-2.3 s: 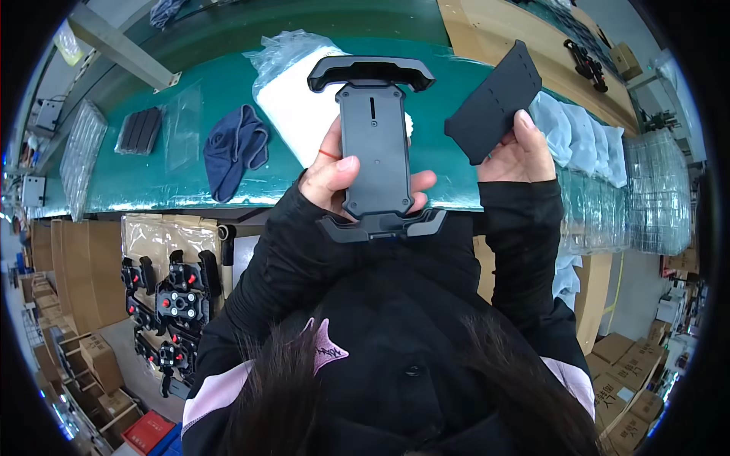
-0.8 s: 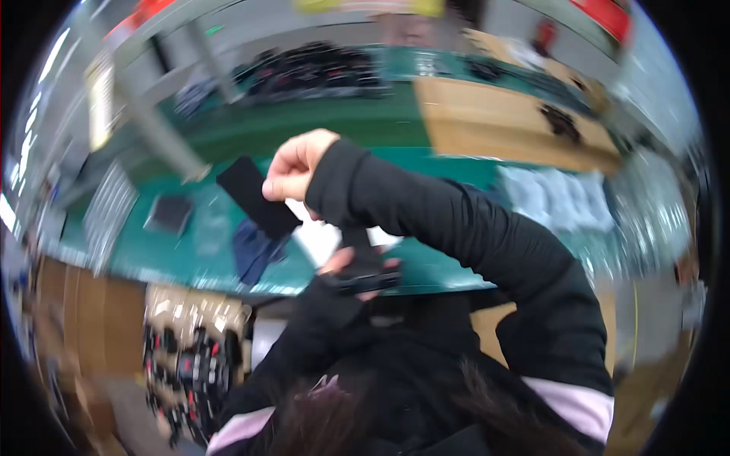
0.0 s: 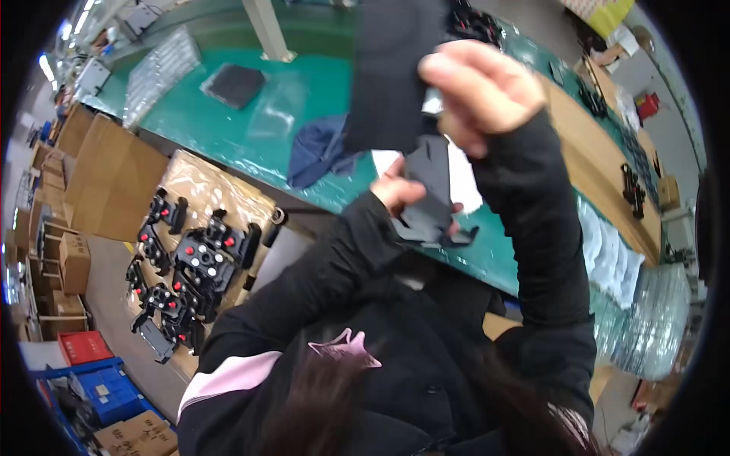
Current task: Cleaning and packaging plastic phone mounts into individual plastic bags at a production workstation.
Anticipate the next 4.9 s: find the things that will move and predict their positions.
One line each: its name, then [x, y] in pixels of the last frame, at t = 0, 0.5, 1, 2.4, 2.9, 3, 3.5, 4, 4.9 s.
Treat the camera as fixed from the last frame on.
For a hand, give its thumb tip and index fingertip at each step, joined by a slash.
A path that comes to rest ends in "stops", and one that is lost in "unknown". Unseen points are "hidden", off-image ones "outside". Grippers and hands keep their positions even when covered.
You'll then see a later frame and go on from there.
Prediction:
black plastic phone mount: [429, 188] [349, 126] [386, 118] [403, 113] [412, 111] [416, 113] [416, 136] [414, 153] [421, 130]
black ribbed rubber pad: [394, 68] [398, 99] [394, 108] [418, 97] [423, 100] [427, 102] [418, 136] [415, 151] [423, 128]
left hand: [416, 189]/[428, 149] [308, 85]/[384, 90] [327, 82]/[398, 86] [353, 65]/[420, 73] [369, 61]/[433, 75] [370, 61]/[432, 73] [397, 132]/[414, 90] [412, 199]/[403, 105] [401, 170]/[409, 82]
right hand: [425, 57]/[427, 73] [431, 99]/[422, 105] [429, 107]/[425, 107] [447, 94]/[442, 101] [462, 88]/[465, 101] [459, 104]/[456, 103] [444, 130]/[452, 135] [441, 147]/[452, 154] [448, 123]/[460, 129]

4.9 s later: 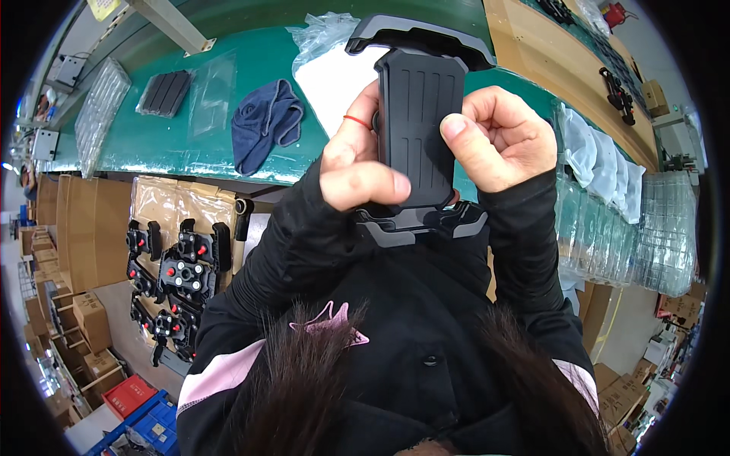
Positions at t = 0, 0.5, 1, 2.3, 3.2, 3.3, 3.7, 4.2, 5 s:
black plastic phone mount: [417, 131] [415, 142] [407, 153] [383, 146] [394, 125] [391, 120] [382, 117] [382, 140] [411, 307]
black ribbed rubber pad: [420, 129] [416, 142] [407, 153] [383, 145] [394, 125] [391, 120] [382, 117] [382, 140] [411, 307]
left hand: [397, 172]/[406, 82] [400, 150]/[395, 89] [389, 144]/[383, 100] [337, 107]/[387, 106] [374, 83]/[383, 74] [371, 82]/[390, 73] [351, 68]/[395, 77] [357, 103]/[394, 102] [397, 345]/[416, 273]
right hand: [445, 123]/[457, 130] [439, 135]/[453, 143] [434, 149]/[453, 156] [413, 142]/[406, 123] [391, 188]/[402, 100] [395, 177]/[406, 93] [407, 187]/[389, 99] [402, 152]/[404, 132] [432, 284]/[426, 274]

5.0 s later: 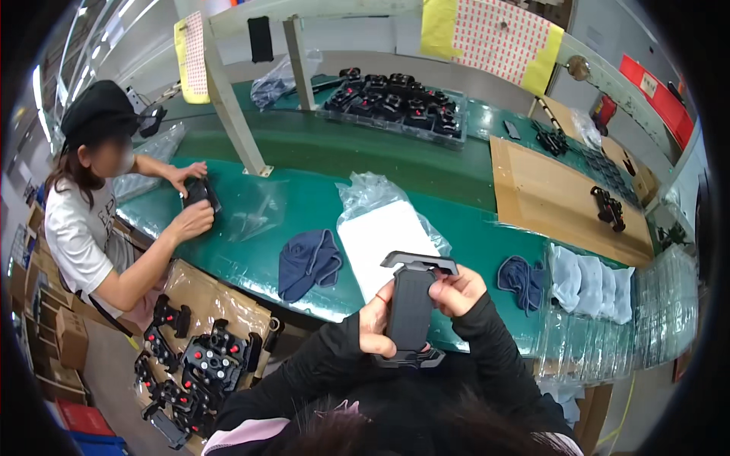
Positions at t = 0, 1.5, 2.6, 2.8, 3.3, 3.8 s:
black plastic phone mount: [411, 310] [356, 199] [406, 161] [417, 164] [380, 165] [406, 170]
black ribbed rubber pad: [411, 310] [356, 199] hidden hidden hidden hidden
left hand: [396, 348]/[415, 276] [308, 164]/[371, 165] [389, 118]/[434, 137] [382, 116]/[437, 133] [405, 210]/[331, 127] [387, 126]/[422, 149]
right hand: [431, 287]/[425, 277] [383, 206]/[376, 179] [412, 279]/[430, 260] [423, 280]/[444, 243] [412, 217]/[434, 145] [409, 255]/[430, 235]

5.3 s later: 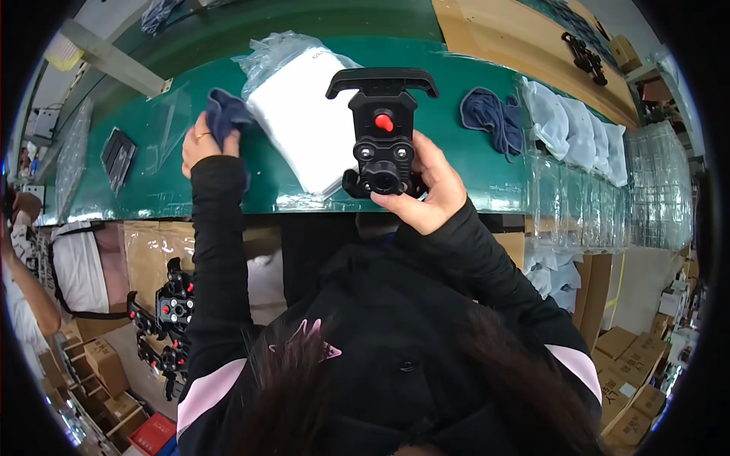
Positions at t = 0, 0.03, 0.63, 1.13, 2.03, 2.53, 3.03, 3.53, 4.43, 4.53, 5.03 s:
black plastic phone mount: [383, 135] [381, 133] [333, 176] [338, 150] [351, 149] [362, 129] [358, 172] [343, 169] [441, 136] [444, 126] [455, 116]
dark blue cloth: [228, 117] [230, 126] [229, 148] [229, 148] [229, 148] [229, 148] [229, 148] [229, 148] [244, 134] [235, 138] [230, 151]
dark blue cloth: [493, 119] [493, 119] [493, 119] [493, 119] [493, 119] [493, 119] [493, 119] [421, 139] [456, 115] stops
left hand: [228, 133]/[203, 123] [230, 140]/[193, 125] [313, 155]/[359, 159] [352, 192]/[346, 154] [341, 161]/[352, 121] [350, 185]/[331, 114] [360, 203]/[357, 156] [369, 193]/[360, 162] [254, 157]/[253, 121] [238, 161]/[236, 146] [384, 174]/[363, 98]
right hand: [380, 195]/[398, 132] [377, 198]/[393, 130] [385, 200]/[342, 177] [387, 182]/[376, 149] [381, 190]/[411, 183] [397, 192]/[388, 156] [388, 205]/[375, 172] [414, 168]/[411, 152] [482, 133]/[431, 142] [483, 126]/[428, 138] [495, 120]/[455, 109]

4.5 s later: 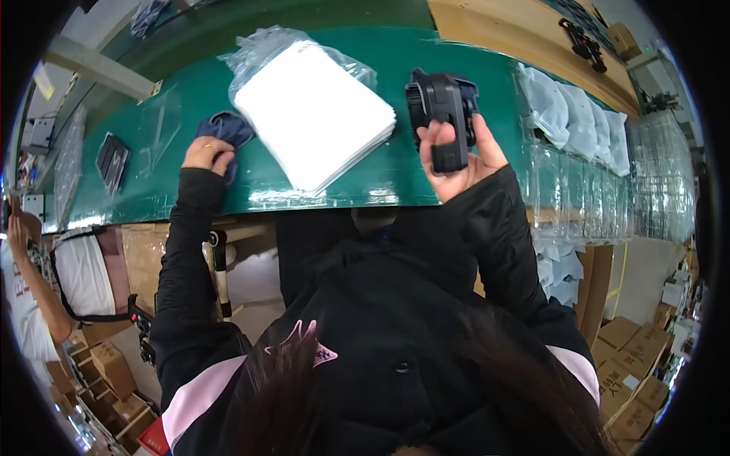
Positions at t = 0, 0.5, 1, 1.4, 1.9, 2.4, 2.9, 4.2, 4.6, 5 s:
black plastic phone mount: [439, 117] [450, 107] [446, 127] [388, 130] [359, 161] [433, 117] [480, 114] hidden hidden hidden
dark blue cloth: [226, 135] [221, 150] stops
translucent white plastic bag: [314, 114] [314, 114] [318, 99] [315, 112] [311, 95] [422, 129] [460, 107] hidden hidden hidden
black plastic phone mount: hidden hidden hidden hidden hidden hidden [167, 126] [167, 126] [170, 105] [261, 127]
left hand: [230, 158]/[227, 143] [376, 170]/[351, 90] [370, 146]/[362, 132] [323, 125]/[323, 129] [331, 124]/[331, 124] [428, 166]/[365, 82] [455, 157]/[483, 126] [337, 119]/[357, 95] [177, 119]/[158, 111] [233, 109]/[286, 111]
right hand: [481, 117]/[423, 131] [493, 111]/[451, 99] [471, 128]/[444, 118] [405, 181]/[414, 120] [382, 184]/[386, 130] [432, 141]/[472, 155] [550, 185]/[587, 127] [595, 111]/[600, 88] [470, 220]/[459, 173] [287, 208]/[271, 158]

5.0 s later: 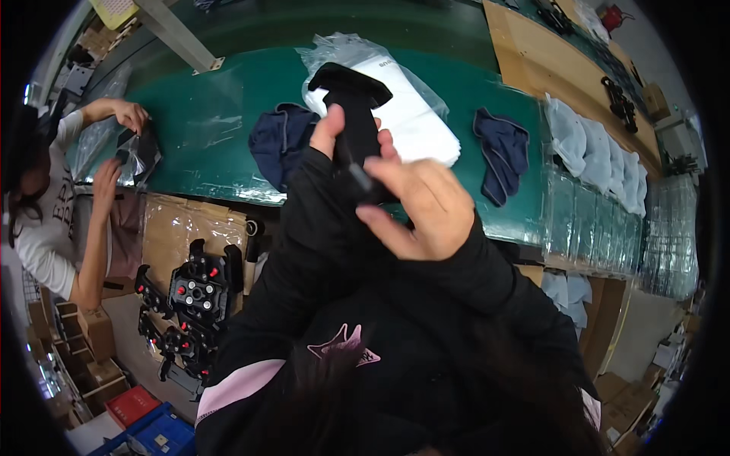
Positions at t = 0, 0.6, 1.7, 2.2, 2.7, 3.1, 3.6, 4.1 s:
dark blue cloth: [501, 153] [501, 153] [449, 232] [419, 237] [501, 140] [532, 131] stops
black plastic phone mount: [356, 131] [366, 162] [408, 156] [441, 173] [480, 195] [457, 145] [465, 122] [394, 111]
left hand: [327, 106]/[374, 122] [345, 115]/[397, 123] [351, 126]/[430, 129] [480, 170]/[483, 136] [510, 153]/[507, 131] [410, 90]/[419, 97] [416, 84]/[481, 121] [332, 75]/[419, 82]
right hand: [369, 213]/[376, 163] [475, 136]/[492, 104] [501, 190]/[481, 174] [487, 207]/[480, 175] [504, 120]/[519, 93] [556, 153]/[502, 134] [547, 155]/[499, 125] [567, 163]/[532, 131]

